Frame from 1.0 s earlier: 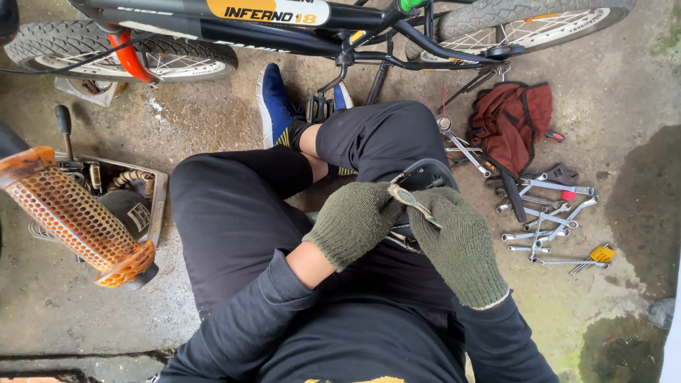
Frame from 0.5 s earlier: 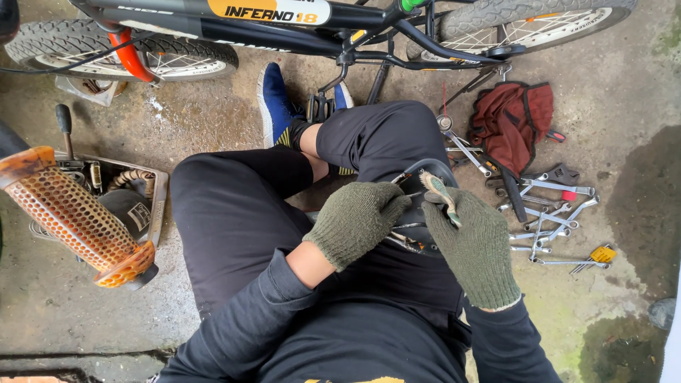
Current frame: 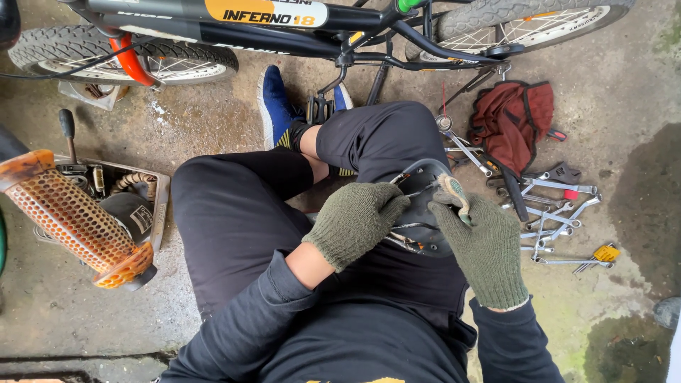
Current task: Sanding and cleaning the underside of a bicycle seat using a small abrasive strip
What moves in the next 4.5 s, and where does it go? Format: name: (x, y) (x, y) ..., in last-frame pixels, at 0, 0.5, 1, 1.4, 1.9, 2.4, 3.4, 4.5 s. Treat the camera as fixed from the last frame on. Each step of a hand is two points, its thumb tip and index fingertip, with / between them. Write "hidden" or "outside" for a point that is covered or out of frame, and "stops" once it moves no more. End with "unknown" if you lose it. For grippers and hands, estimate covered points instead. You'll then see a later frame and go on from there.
small worn abrasive strip: (456, 196) (461, 196) (474, 190) (459, 187) (451, 188) (473, 188) (447, 193) (462, 193)
right hand: (436, 213)/(444, 200) (451, 206)/(465, 201) (465, 204)/(480, 193) (459, 198)/(467, 189) (452, 198)/(461, 192) (447, 210)/(473, 194) (448, 202)/(453, 193) (450, 207)/(465, 188)

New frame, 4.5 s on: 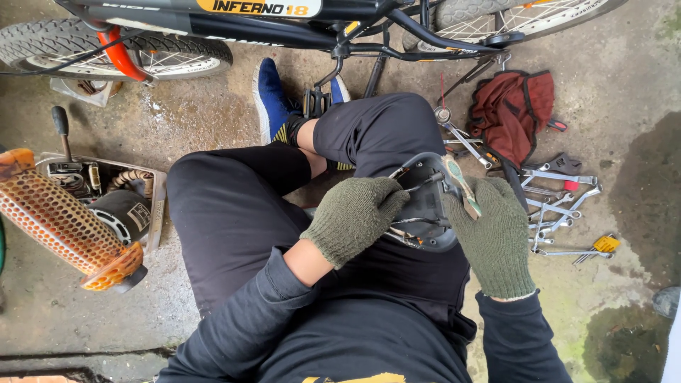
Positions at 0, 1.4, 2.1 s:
small worn abrasive strip: (462, 186) (411, 200) (436, 190)
right hand: (450, 201)/(465, 181) (440, 212)/(433, 187) (440, 199)/(448, 185)

